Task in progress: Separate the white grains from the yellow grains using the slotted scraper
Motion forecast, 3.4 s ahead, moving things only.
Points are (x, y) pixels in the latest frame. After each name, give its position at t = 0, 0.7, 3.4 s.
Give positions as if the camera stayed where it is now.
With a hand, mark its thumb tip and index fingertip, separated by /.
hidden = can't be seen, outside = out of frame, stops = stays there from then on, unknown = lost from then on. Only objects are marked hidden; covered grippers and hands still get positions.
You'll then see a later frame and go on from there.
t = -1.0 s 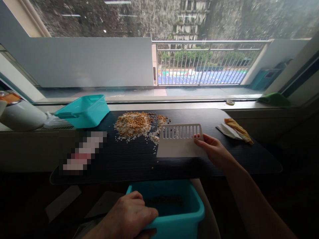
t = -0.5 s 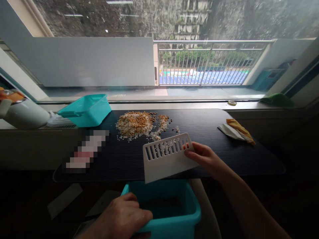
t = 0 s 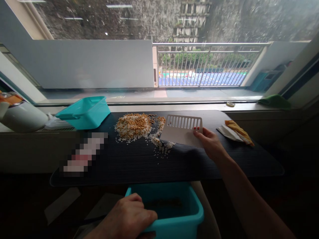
white slotted scraper: (182, 130) (180, 132) (173, 127)
teal plastic bin: (166, 209) (166, 209) (156, 209)
left hand: (156, 229)/(156, 227) (156, 229)/(155, 226) (146, 224)/(144, 229)
right hand: (192, 130)/(193, 129) (189, 131)/(190, 130) (182, 128)/(182, 127)

